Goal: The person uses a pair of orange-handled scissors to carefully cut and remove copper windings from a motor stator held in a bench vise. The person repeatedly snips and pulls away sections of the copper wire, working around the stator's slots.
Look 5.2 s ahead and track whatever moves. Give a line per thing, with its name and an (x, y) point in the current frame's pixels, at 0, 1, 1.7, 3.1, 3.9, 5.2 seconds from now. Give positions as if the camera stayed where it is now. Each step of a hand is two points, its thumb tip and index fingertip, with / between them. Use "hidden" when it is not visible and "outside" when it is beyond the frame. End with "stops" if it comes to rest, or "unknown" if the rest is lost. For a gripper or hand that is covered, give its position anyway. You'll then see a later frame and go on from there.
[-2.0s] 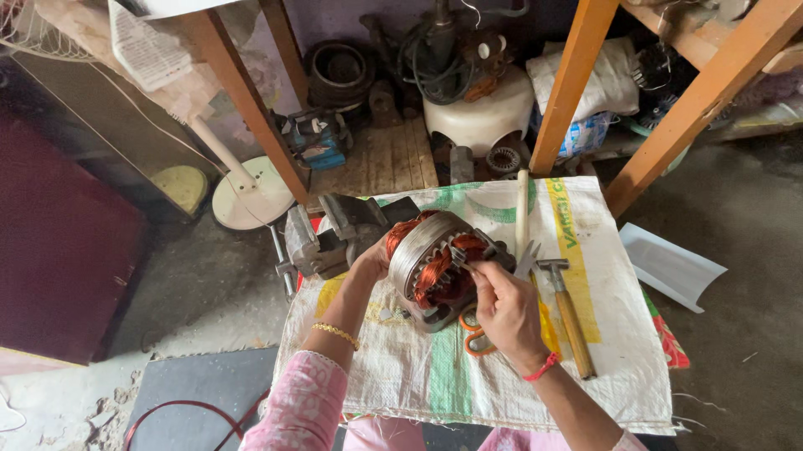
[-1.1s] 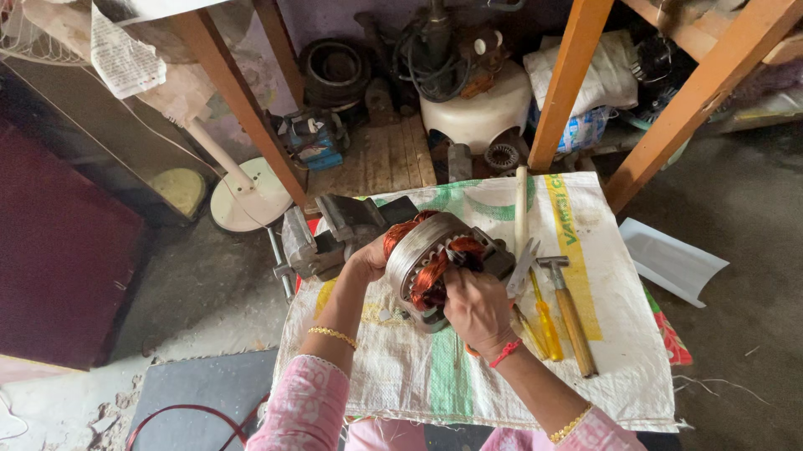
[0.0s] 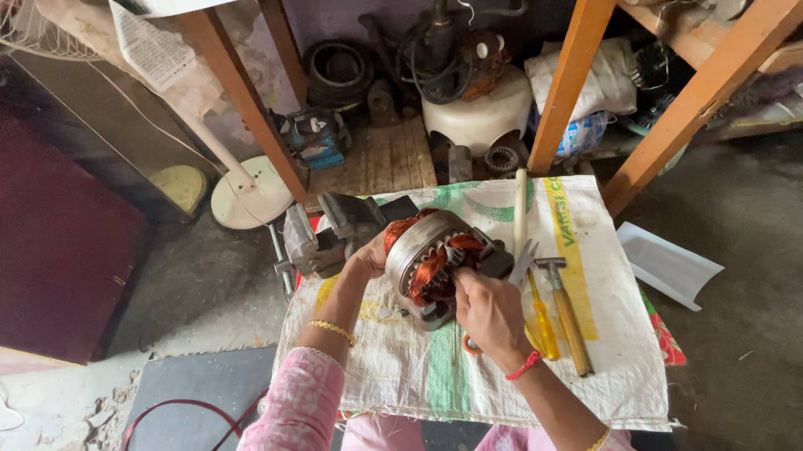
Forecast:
left hand: (422, 253)/(432, 234) (424, 242)/(433, 228) (424, 253)/(431, 228) (425, 228)/(437, 226) (434, 248)/(446, 231) (426, 234)/(436, 228)
right hand: (457, 282)/(462, 288) (469, 290)/(460, 280) (471, 289)/(467, 285) (448, 272)/(452, 274) (457, 277)/(456, 279) (458, 286)/(454, 271)

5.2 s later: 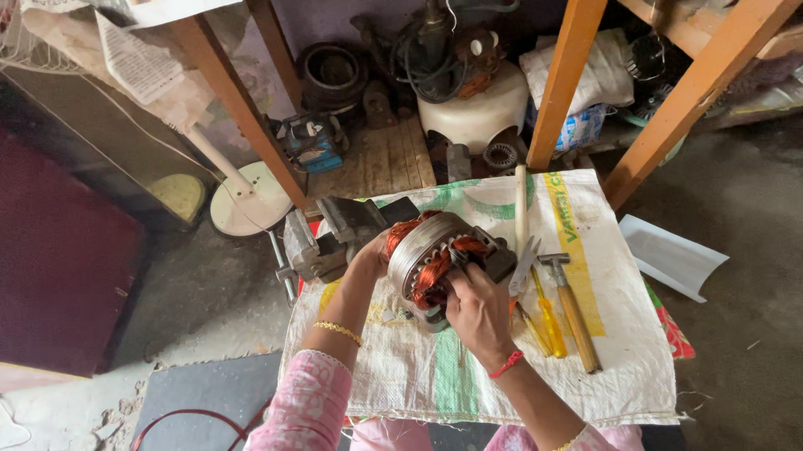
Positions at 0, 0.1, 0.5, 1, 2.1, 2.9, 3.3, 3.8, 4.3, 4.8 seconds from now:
left hand: (423, 237)/(433, 230) (425, 237)/(434, 232) (423, 238)/(433, 232) (419, 248)/(430, 231) (420, 256)/(417, 227) (417, 249)/(415, 226) (417, 244)/(415, 225) (420, 245)/(425, 237) (420, 248)/(414, 233) (418, 252)/(409, 230)

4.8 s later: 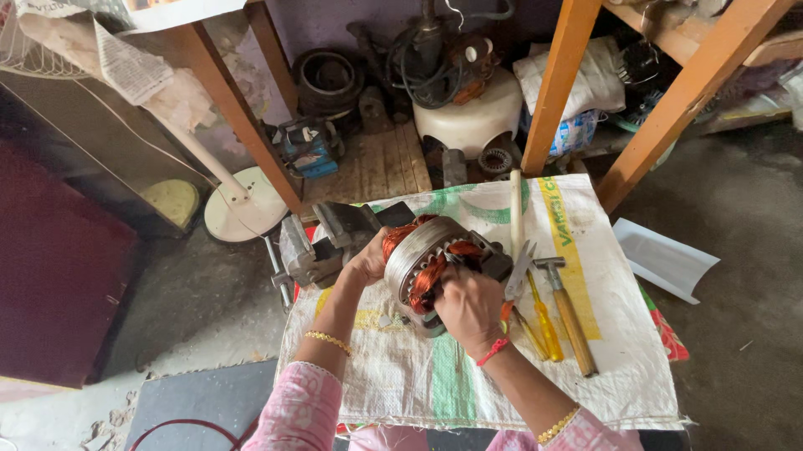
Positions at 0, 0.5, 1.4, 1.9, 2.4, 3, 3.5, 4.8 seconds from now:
left hand: (416, 255)/(406, 233) (414, 259)/(405, 234) (422, 264)/(424, 251) (423, 258)/(422, 251) (420, 253)/(417, 239) (418, 248)/(409, 236) (418, 256)/(407, 237) (417, 261)/(420, 254)
right hand: (448, 283)/(449, 287) (447, 284)/(450, 276) (454, 287)/(457, 288) (498, 298)/(508, 292) (445, 311)/(466, 242) (460, 292)/(480, 252) (456, 290)/(462, 291) (452, 289)/(454, 279)

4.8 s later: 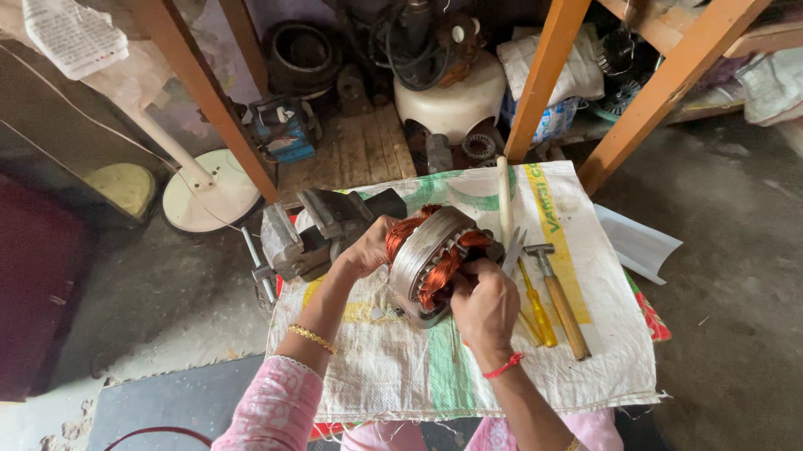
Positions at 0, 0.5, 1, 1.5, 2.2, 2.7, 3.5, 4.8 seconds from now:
thin wooden stick tool: hidden hidden (536, 307) (536, 307) (536, 307) (536, 307) (536, 307) (508, 294)
left hand: (423, 252)/(425, 244) (408, 256)/(400, 226) (407, 249)/(388, 228) (415, 251)/(411, 241) (412, 247)/(405, 225) (422, 242)/(421, 239) (418, 243)/(420, 237) (421, 254)/(423, 213)
right hand: (464, 279)/(466, 269) (459, 273)/(502, 241) (449, 250)/(504, 209) (453, 251)/(492, 232) (466, 256)/(501, 237) (469, 283)/(494, 259) (448, 275)/(450, 254) (505, 298)/(508, 291)

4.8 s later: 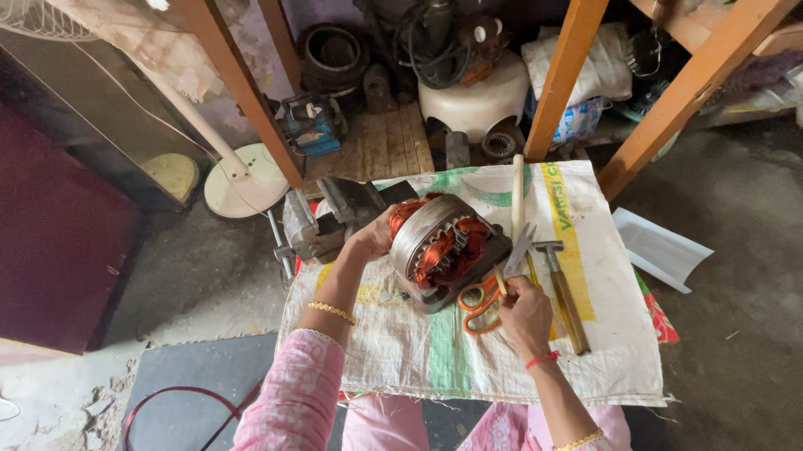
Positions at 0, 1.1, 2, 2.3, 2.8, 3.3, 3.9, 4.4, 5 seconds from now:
thin wooden stick tool: (503, 287) hidden (459, 240) stops
left hand: (423, 243)/(429, 206) (428, 239)/(438, 219) (427, 242)/(436, 222) (429, 239)/(435, 224) (428, 239)/(436, 216) (428, 238)/(436, 221) (423, 241)/(432, 212) stops
right hand: (503, 292)/(507, 285) (445, 266)/(452, 266) (460, 254)/(461, 249) (465, 257)/(462, 243) (460, 263)/(461, 267) (468, 282)/(464, 278) (459, 259)/(463, 250) (452, 272)/(453, 257) (450, 270)/(448, 256)

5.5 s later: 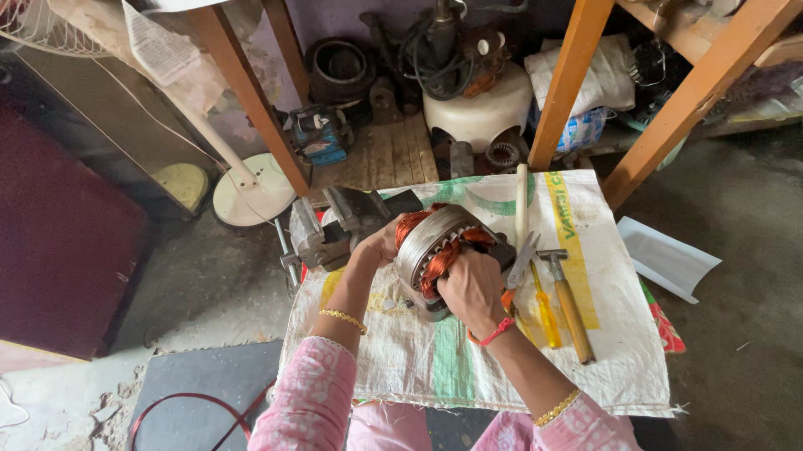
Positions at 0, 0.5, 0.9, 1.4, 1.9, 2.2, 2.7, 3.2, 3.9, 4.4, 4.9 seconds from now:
left hand: (434, 250)/(441, 222) (431, 250)/(440, 225) (433, 244)/(439, 219) (434, 238)/(441, 224) (432, 224)/(437, 220) (433, 222)/(441, 225) (433, 223)/(442, 223) (433, 254)/(439, 219) (437, 243)/(440, 222) (434, 225)/(442, 221) (434, 233)/(440, 220)
right hand: (444, 271)/(454, 278) (462, 276)/(458, 268) (460, 267)/(461, 258) (459, 271)/(463, 274) (467, 291)/(467, 275) (468, 295)/(468, 278) (455, 278)/(459, 289) (453, 265)/(457, 273) (463, 287)/(465, 279) (471, 271)/(469, 267) (457, 270)/(461, 265)

